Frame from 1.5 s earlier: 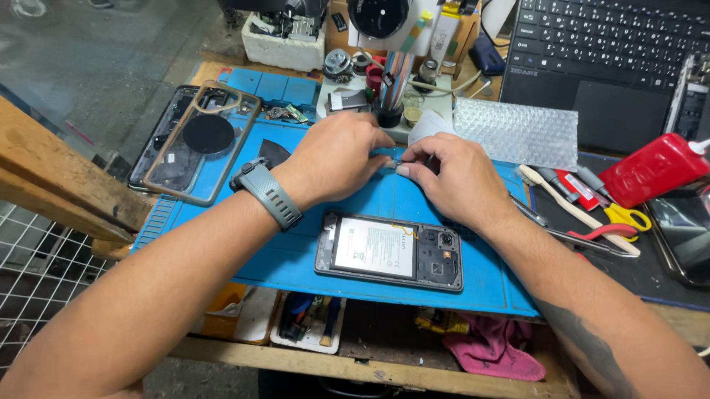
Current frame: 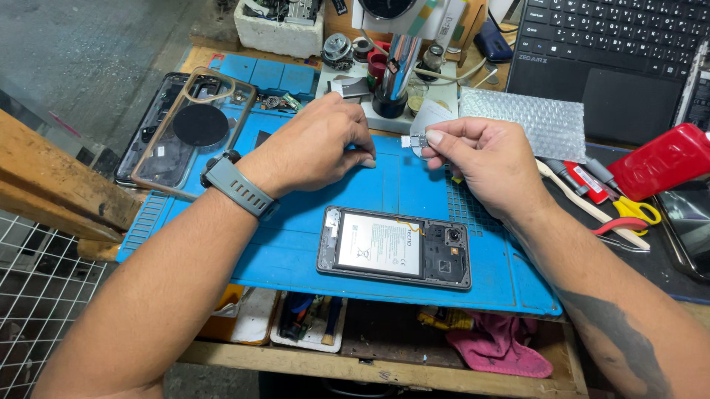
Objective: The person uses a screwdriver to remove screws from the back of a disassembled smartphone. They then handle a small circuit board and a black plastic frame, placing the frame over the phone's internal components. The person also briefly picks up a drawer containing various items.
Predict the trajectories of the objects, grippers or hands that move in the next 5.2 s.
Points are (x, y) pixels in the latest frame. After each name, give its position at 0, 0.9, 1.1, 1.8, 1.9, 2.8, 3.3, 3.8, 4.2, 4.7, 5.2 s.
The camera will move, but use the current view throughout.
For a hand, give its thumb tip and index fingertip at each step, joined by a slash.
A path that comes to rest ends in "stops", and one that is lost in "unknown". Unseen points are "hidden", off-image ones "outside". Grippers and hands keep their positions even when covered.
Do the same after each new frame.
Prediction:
SIM card tray: (415, 142) (419, 139) (422, 134) (422, 132) (421, 131) (412, 134) (416, 135) (423, 138) (423, 142) (436, 133) (443, 133)
small SIM card: hidden hidden (396, 119) (403, 132) (405, 132) (408, 133) (414, 136) (420, 138) (425, 140) (439, 132) (447, 131)
left hand: (367, 165)/(367, 158) (388, 116)/(390, 116) (394, 128)/(394, 119) (404, 140)/(404, 125) (403, 141)/(404, 126) (411, 141)/(412, 132) (409, 137)/(415, 131) (419, 132)/(424, 136) (422, 113)/(419, 122) (383, 287)/(386, 207) (386, 298)/(384, 220)
right hand: (433, 136)/(426, 136) (439, 135)/(432, 132) (442, 130)/(434, 128) (443, 128)/(436, 125) (441, 129)/(434, 126) (432, 137)/(424, 134) (432, 137)/(426, 133) (435, 130)/(429, 121) (437, 131)/(429, 121) (455, 124)/(446, 114) (463, 124)/(454, 113)

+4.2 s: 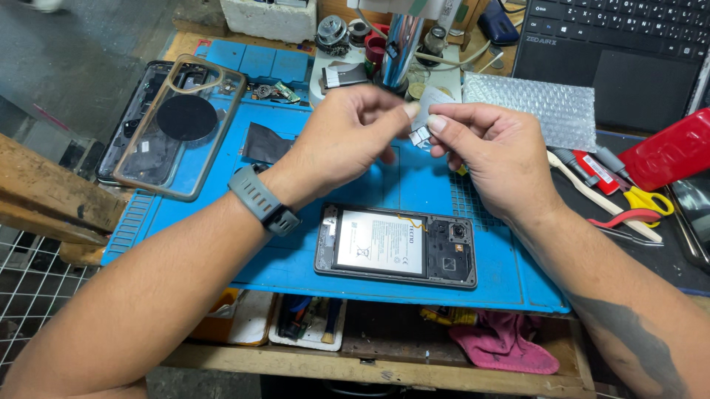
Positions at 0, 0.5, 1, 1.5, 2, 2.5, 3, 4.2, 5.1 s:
smartphone with back cover removed: (395, 246) (395, 246) (400, 250) (385, 246) (372, 164) (354, 151) stops
SIM card tray: (422, 135) (435, 126) (443, 125) (449, 125) (451, 126) (430, 144) (426, 146) (421, 144) (420, 146)
small SIM card: (424, 133) (438, 124) (447, 123) (453, 123) (455, 123) (433, 140) (429, 143) (422, 142) (421, 144)
left hand: (420, 104)/(418, 114) (379, 291)/(381, 206) (383, 302)/(380, 220) (353, 305)/(372, 227) (337, 159)/(342, 148) (317, 130)/(320, 124) (321, 128)/(328, 118) (320, 127)/(326, 121) (319, 129)/(324, 125)
right hand: (437, 123)/(428, 112) (456, 116)/(446, 105) (464, 115)/(454, 103) (471, 110)/(458, 97) (473, 109)/(459, 96) (446, 128)/(433, 112) (440, 130)/(427, 114) (430, 132)/(420, 119) (427, 133)/(419, 120)

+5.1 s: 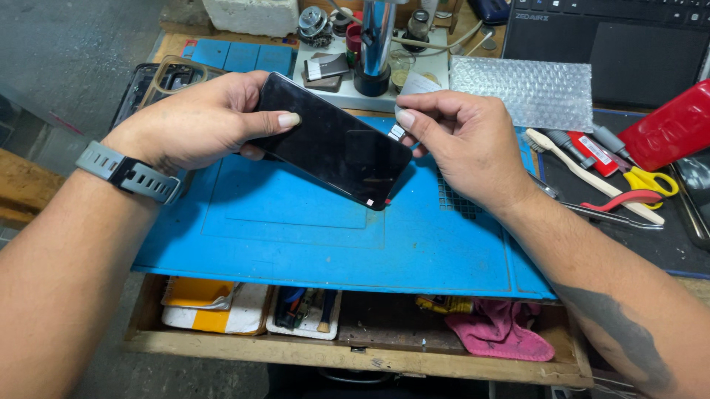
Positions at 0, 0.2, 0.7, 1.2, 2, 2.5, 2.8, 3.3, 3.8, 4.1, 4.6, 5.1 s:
smartphone with back cover removed: (334, 142) (334, 141) (329, 145) (380, 212) (381, 225) (379, 232) stops
black plastic motherboard cover frame: (251, 142) (251, 142) (251, 142) (251, 142) (251, 142) (251, 142) (267, 155) (259, 150) (258, 156) (266, 155) (295, 139) (414, 186)
left hand: (294, 120)/(301, 116) (295, 120)/(302, 116) (293, 124)/(298, 117) (279, 233)/(301, 210) (303, 274)/(314, 240) (285, 171)/(287, 121) (268, 170)/(267, 148) (260, 171)/(253, 156) (257, 176)/(248, 162) (261, 177)/(250, 155) (303, 186)/(291, 142) (399, 223)/(403, 188)
right hand: (403, 118)/(395, 105) (398, 125)/(391, 112) (393, 166)/(390, 151) (459, 246)/(439, 229) (533, 373)/(509, 331) (550, 330)/(534, 298) (493, 239)/(485, 202) (327, 172)/(321, 137) (296, 172)/(302, 137) (298, 176)/(304, 137) (340, 122)/(333, 109) (464, 170)/(458, 148)

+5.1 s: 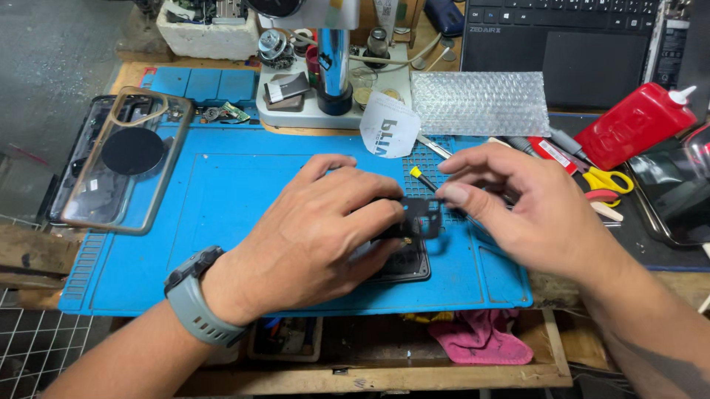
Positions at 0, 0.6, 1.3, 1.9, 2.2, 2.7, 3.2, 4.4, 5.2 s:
black plastic motherboard cover frame: (408, 218) (416, 231) (414, 229) (417, 238) (414, 235) (415, 235) (415, 236) (406, 233) (409, 234)
left hand: (394, 250)/(397, 218) (396, 276)/(403, 241) (398, 276)/(402, 240) (404, 298)/(412, 243) (403, 309)/(414, 249) (403, 310)/(415, 250) (402, 314)/(415, 250) (389, 322)/(401, 262) (391, 326)/(406, 256)
right hand: (453, 195)/(447, 174) (459, 259)/(453, 232) (458, 260)/(452, 238) (470, 277)/(440, 248) (460, 266)/(443, 233) (461, 268)/(442, 231) (462, 270)/(441, 237) (458, 296)/(434, 263) (458, 295)/(446, 253)

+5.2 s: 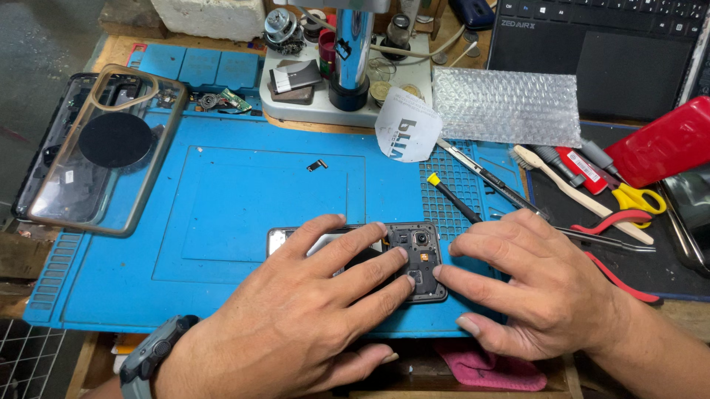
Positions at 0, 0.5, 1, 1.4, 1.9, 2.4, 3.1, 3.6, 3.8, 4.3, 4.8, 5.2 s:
black plastic motherboard cover frame: (408, 260) (407, 260) (405, 261) (399, 261) stops
left hand: (387, 359)/(404, 281) (386, 360)/(400, 280) (384, 360)/(398, 281) (378, 365)/(384, 281) (371, 364)/(379, 277) (370, 362)/(381, 281) (369, 367)/(384, 282) (367, 366)/(383, 284) (367, 365)/(382, 282) (366, 365)/(381, 282) (366, 362)/(383, 278) (364, 358)/(382, 272)
right hand: (460, 318)/(446, 272) (458, 318)/(442, 264) (456, 323)/(429, 263) (456, 342)/(422, 275) (451, 354)/(410, 270) (448, 357)/(412, 274) (438, 271)/(422, 237) (435, 280)/(409, 252) (433, 280)/(402, 248) (432, 282)/(401, 241) (438, 291)/(427, 256) (437, 289)/(422, 256)

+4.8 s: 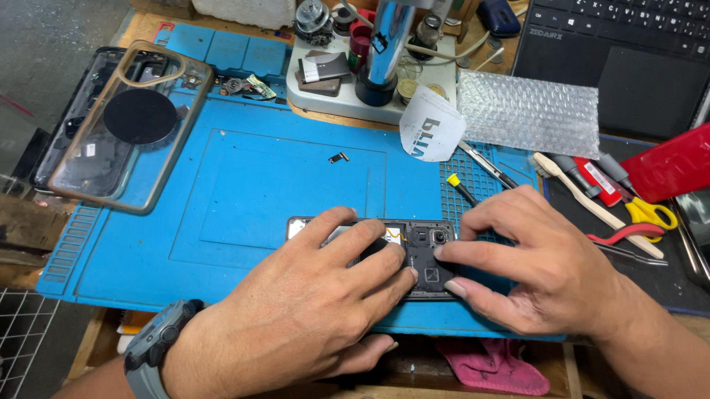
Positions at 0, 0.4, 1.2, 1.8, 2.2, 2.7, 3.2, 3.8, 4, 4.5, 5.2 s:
black plastic motherboard cover frame: (417, 260) (418, 259) (419, 258) (419, 259) (420, 259) (422, 259) (419, 265) (435, 270) (435, 263) (426, 273) (245, 189)
left hand: (381, 352)/(404, 270) (381, 348)/(404, 265) (382, 350)/(407, 269) (381, 351)/(404, 272) (382, 350)/(410, 267) (385, 354)/(417, 270) (370, 314)/(392, 283) (413, 301)/(427, 259) (408, 295)/(427, 258) (410, 290)/(433, 249) (229, 207)/(224, 201)
right hand: (455, 287)/(447, 252) (452, 285)/(442, 252) (451, 288)/(446, 252) (475, 293)/(457, 272) (476, 289)/(466, 268) (476, 289)/(459, 268) (484, 244)/(480, 234) (474, 256)/(471, 232) (461, 273)/(454, 225) (465, 254)/(465, 235) outside/(452, 379)

